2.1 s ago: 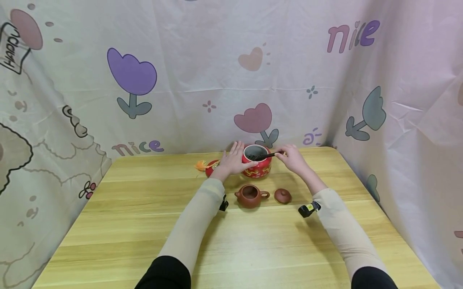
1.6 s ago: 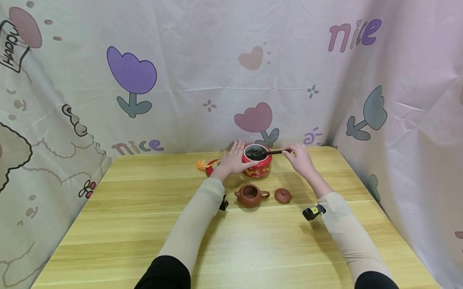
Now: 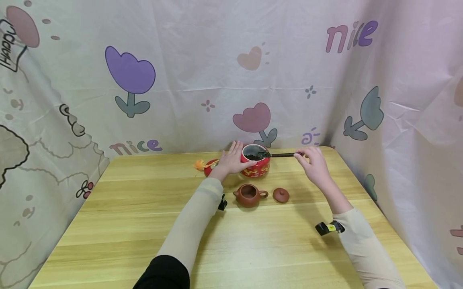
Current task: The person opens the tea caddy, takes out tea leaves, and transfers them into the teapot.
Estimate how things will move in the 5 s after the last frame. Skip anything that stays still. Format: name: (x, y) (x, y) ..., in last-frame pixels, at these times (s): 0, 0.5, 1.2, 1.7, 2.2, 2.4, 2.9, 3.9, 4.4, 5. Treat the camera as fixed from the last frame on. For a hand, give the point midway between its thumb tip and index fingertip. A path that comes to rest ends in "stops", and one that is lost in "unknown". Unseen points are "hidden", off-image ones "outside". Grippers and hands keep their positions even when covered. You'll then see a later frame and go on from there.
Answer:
dark long-handled tea scoop: (280, 155) (275, 170) (269, 187) (266, 187) (263, 186) (263, 186) (262, 186) (272, 176) (281, 163) (275, 151)
right hand: (293, 155) (288, 170) (280, 184) (274, 184) (271, 183) (270, 183) (266, 184) (282, 175) (293, 162) (284, 149)

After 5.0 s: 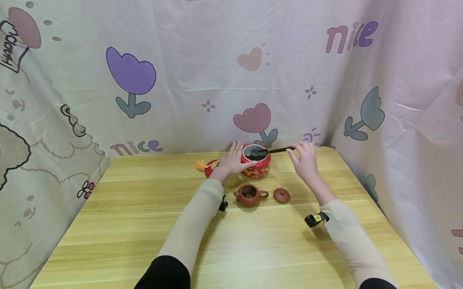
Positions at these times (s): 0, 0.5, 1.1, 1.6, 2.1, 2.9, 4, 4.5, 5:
dark long-handled tea scoop: (275, 151) (268, 151) (264, 154) (264, 155) (265, 155) (272, 152) (279, 153) (282, 160) (276, 171)
right hand: (284, 149) (272, 147) (264, 151) (266, 151) (270, 152) (280, 150) (292, 152) (295, 158) (290, 169)

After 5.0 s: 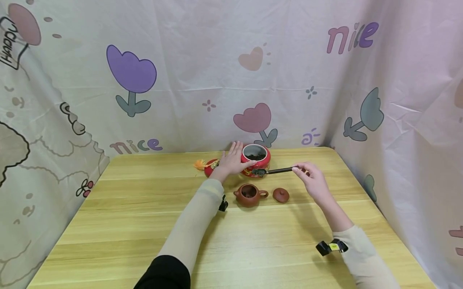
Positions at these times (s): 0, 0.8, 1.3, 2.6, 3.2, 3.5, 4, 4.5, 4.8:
dark long-handled tea scoop: (276, 171) (267, 184) (264, 184) (279, 175) (301, 169) (308, 168) (311, 170) (311, 172) (310, 174)
right hand: (290, 169) (277, 180) (274, 180) (291, 174) (311, 172) (315, 172) (317, 172) (318, 177) (318, 181)

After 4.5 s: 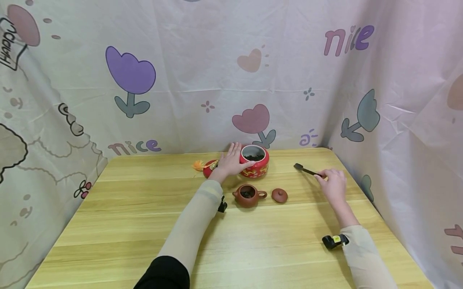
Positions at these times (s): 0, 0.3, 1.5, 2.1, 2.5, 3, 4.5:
right hand: (316, 177) (316, 181) (306, 178) (298, 175) (291, 175) (286, 182) (278, 195)

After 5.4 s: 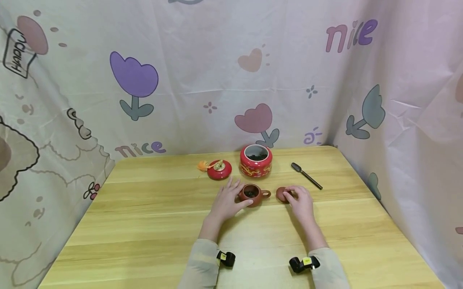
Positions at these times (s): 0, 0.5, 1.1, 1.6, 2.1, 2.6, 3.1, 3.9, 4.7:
brown clay teapot lid: (284, 194) (284, 190) (278, 185) (266, 185) (256, 188) (251, 190) stops
right hand: (281, 193) (282, 189) (275, 185) (263, 183) (253, 186) (248, 187) (247, 189) (247, 189) (263, 180)

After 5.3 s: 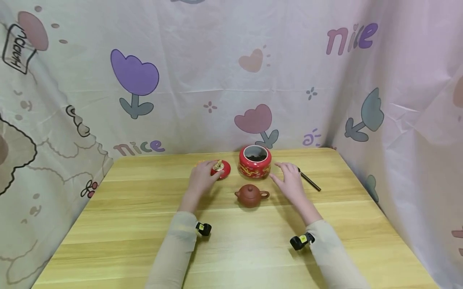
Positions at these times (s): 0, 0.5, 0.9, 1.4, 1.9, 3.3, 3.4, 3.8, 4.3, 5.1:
red tea caddy lid with orange tassel: (219, 169) (220, 169) (220, 169) (220, 169) (220, 169) (241, 147) (243, 147) (251, 148) (256, 150) (258, 152)
left hand: (215, 167) (214, 164) (214, 165) (214, 166) (214, 166) (234, 144) (237, 143) (245, 144) (251, 144) (254, 147)
right hand: (269, 169) (266, 159) (261, 156) stops

